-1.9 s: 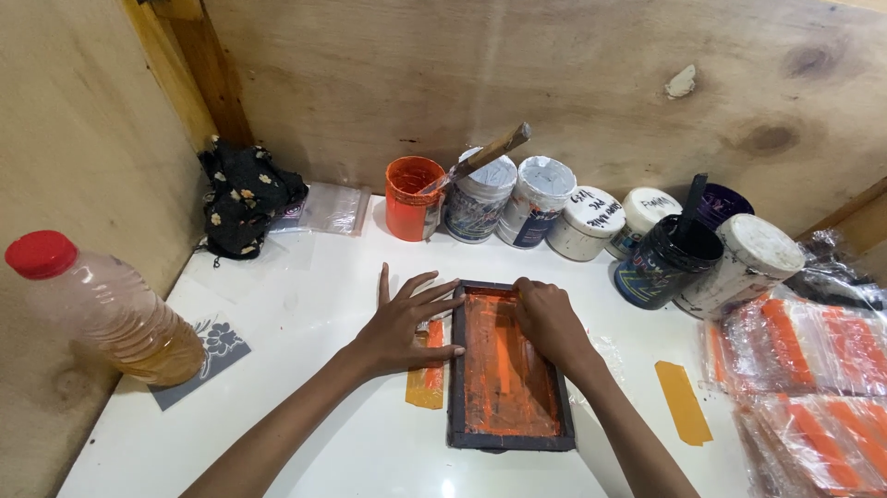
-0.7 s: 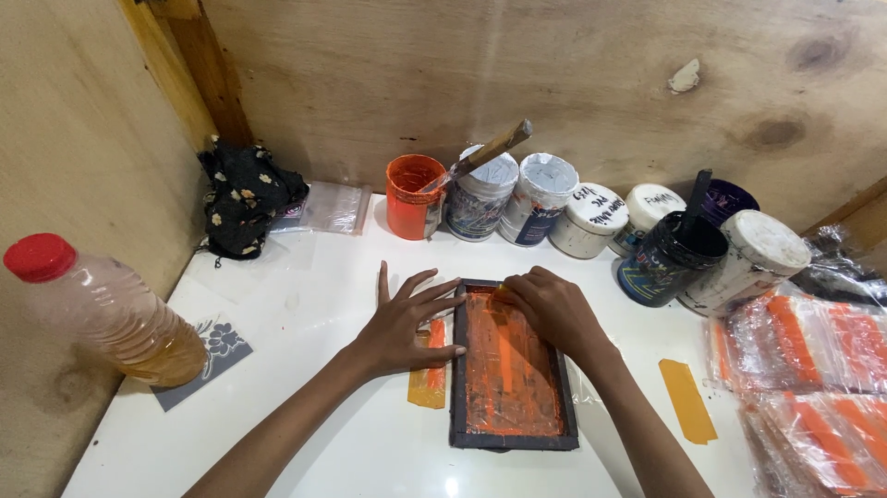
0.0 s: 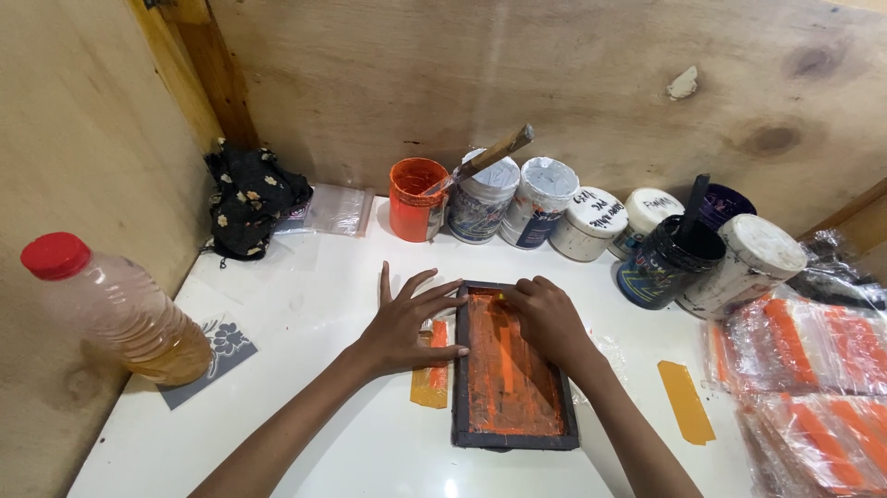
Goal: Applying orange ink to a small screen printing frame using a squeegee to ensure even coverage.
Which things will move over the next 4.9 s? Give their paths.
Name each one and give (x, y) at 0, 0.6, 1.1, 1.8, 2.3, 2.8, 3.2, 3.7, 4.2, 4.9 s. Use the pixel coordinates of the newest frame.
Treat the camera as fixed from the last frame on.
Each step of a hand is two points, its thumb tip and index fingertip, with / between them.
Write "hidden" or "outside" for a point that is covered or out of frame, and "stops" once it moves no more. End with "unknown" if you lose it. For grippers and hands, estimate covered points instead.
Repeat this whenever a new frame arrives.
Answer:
yellow squeegee: (504, 300) (502, 318) (504, 356) (510, 405) (559, 335) (552, 343) stops
left hand: (469, 355)/(468, 301) (467, 355)/(466, 304) (465, 356)/(465, 301) (466, 356)/(466, 300) (465, 345)/(467, 296) (425, 315)/(416, 326) (427, 329)/(421, 336) (427, 334)/(420, 340) (420, 332)/(414, 340) (420, 332)/(413, 339)
right hand: (511, 302)/(502, 298) (516, 319)/(505, 322) (522, 361)/(508, 351) (536, 419)/(514, 401) (573, 331)/(563, 308) (567, 335)/(561, 322) (563, 341)/(561, 317) (553, 366)/(548, 338) stops

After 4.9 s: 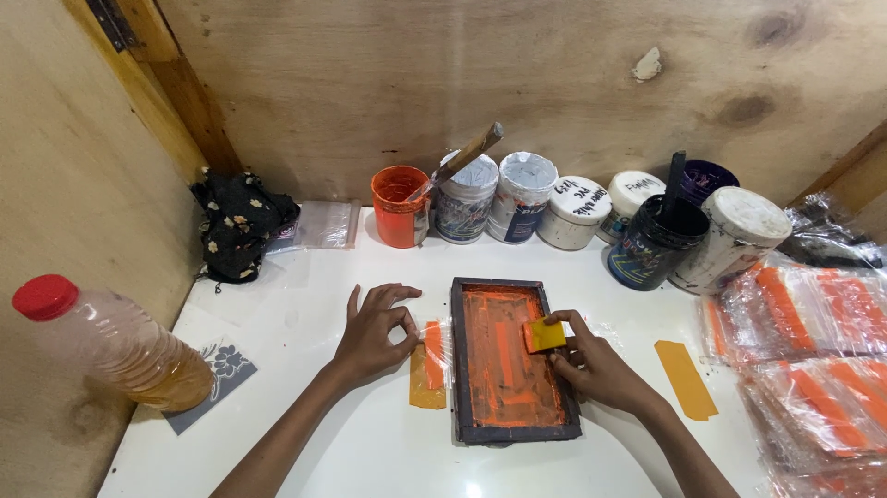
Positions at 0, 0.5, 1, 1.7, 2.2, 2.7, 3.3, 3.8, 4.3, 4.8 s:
yellow squeegee: (545, 335) (544, 335) (545, 334) (546, 334) (546, 335) (548, 337) (608, 303) (559, 334) (550, 339) (548, 341)
black screen printing frame with orange ink: (513, 360) (514, 360) (514, 359) (514, 359) (516, 358) (519, 364) (581, 322) (524, 362) (518, 366) (517, 369)
clear plastic sheet with orange stripes: (434, 354) (434, 354) (434, 354) (434, 353) (435, 354) (438, 355) (470, 361) (428, 360) stops
left hand: (414, 335)/(408, 342) (415, 335)/(408, 342) (414, 335)/(408, 342) (417, 338)/(412, 343) (417, 338)/(412, 343) (417, 337)/(412, 344) (409, 336)/(403, 342) (394, 323)/(384, 336) stops
right hand: (550, 352)/(545, 327) (551, 353)/(545, 328) (552, 354)/(546, 328) (558, 361)/(549, 324) (559, 360)/(551, 324) (564, 362)/(551, 324) (622, 336)/(614, 294) (566, 358)/(562, 328) (557, 364)/(554, 333) (555, 366)/(551, 335)

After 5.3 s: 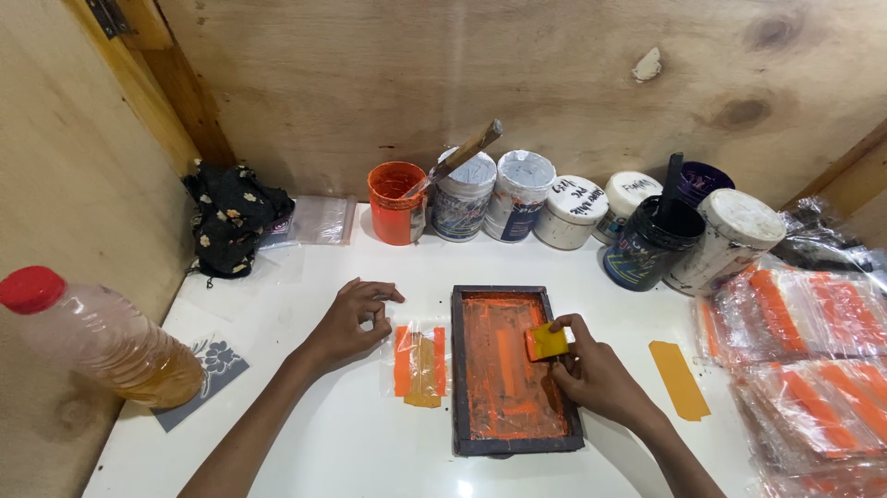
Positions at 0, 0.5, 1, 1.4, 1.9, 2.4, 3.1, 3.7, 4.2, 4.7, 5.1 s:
yellow squeegee: (546, 342) (547, 342) (547, 343) (543, 342) (537, 338) (537, 337) (519, 307) stops
clear plastic sheet with orange stripes: (424, 361) (424, 361) (422, 362) (404, 351) stops
left hand: (389, 322)/(375, 331) (389, 324)/(373, 331) (383, 319)/(373, 327) (405, 319)/(398, 307) (496, 421)/(478, 331) (500, 447)/(478, 334) (500, 450)/(475, 335) (500, 445)/(475, 347) (497, 449)/(475, 345) (500, 453)/(473, 345) (499, 457)/(474, 344)
right hand: (554, 366)/(551, 337) (554, 366)/(551, 336) (546, 357)/(550, 340) (553, 341)/(550, 336) (555, 350)/(536, 334) (556, 343)/(541, 329) (541, 309)/(533, 296) (528, 311)/(514, 293) (532, 311)/(518, 295) (533, 312)/(518, 299) (541, 319)/(523, 312)

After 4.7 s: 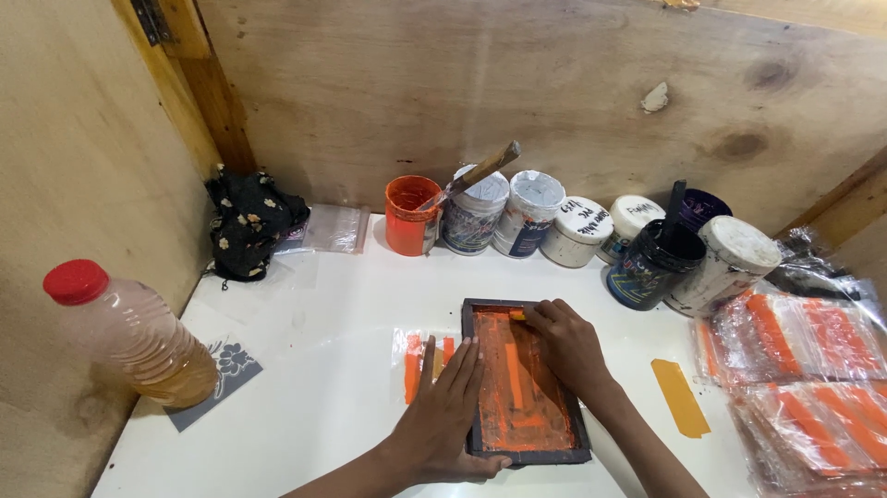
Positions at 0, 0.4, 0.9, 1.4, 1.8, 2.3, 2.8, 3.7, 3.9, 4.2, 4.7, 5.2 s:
yellow squeegee: (520, 317) (523, 320) (525, 350) (521, 374) (509, 373) (547, 321) (541, 315) (535, 305) (520, 306) (510, 310) (508, 326) (512, 370)
right hand: (540, 328)/(526, 315) (548, 335)/(531, 327) (551, 362)/(534, 351) (540, 391)/(527, 370) (528, 374)/(517, 366) (548, 311)/(552, 307) (538, 302)/(545, 317) (545, 299)/(539, 290) (533, 304)/(526, 294) (523, 310)/(516, 304) (529, 335)/(513, 323) (530, 385)/(520, 366)

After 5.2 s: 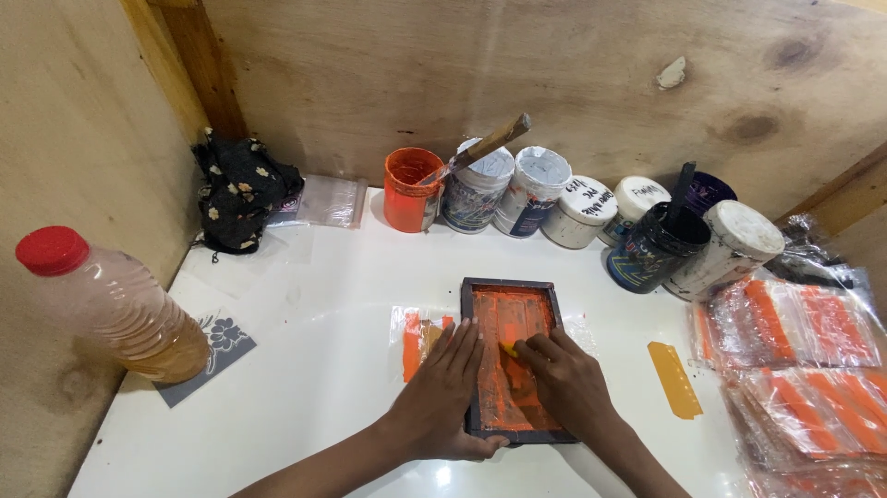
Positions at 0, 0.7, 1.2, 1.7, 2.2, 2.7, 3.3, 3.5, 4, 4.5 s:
yellow squeegee: (509, 350) (518, 383) (498, 289) (492, 306) (502, 361) (522, 393) (509, 297) (507, 308) (514, 379) (550, 335)
left hand: (506, 447)/(488, 338) (504, 448)/(486, 338) (507, 446)/(488, 336) (507, 447)/(488, 335) (505, 447)/(487, 338) (505, 447)/(486, 338) (507, 446)/(489, 336) (507, 446)/(489, 338) (503, 446)/(486, 338) (487, 406)/(484, 342)
right hand: (527, 364)/(518, 346) (541, 385)/(529, 372) (516, 294)/(504, 287) (518, 310)/(500, 306) (528, 364)/(512, 357) (542, 403)/(524, 386) (524, 303)/(518, 297) (529, 319)/(514, 307) (532, 394)/(523, 378) (575, 338)/(558, 328)

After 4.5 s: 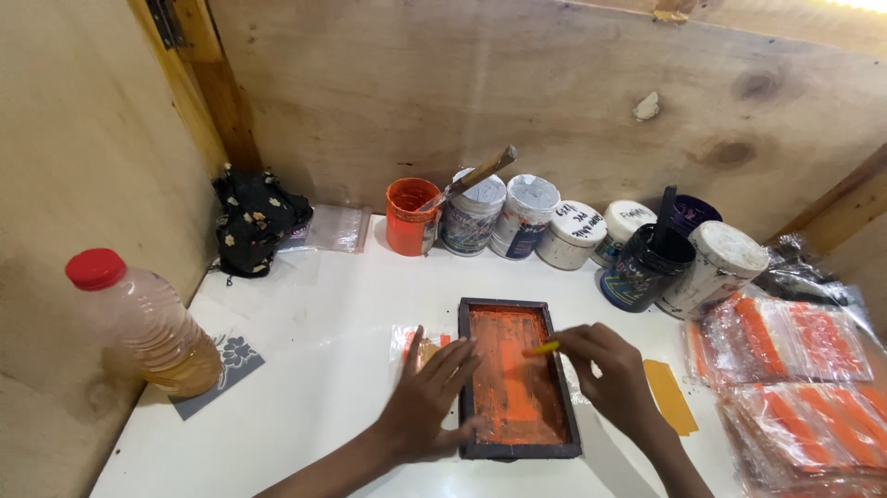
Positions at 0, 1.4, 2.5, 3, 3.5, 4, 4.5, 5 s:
clear plastic sheet with orange stripes: (420, 349) (428, 365) stops
left hand: (480, 417)/(478, 355) (397, 331)/(401, 336) (395, 335)/(398, 312) stops
right hand: (566, 352)/(548, 341) (567, 345)/(551, 323) stops

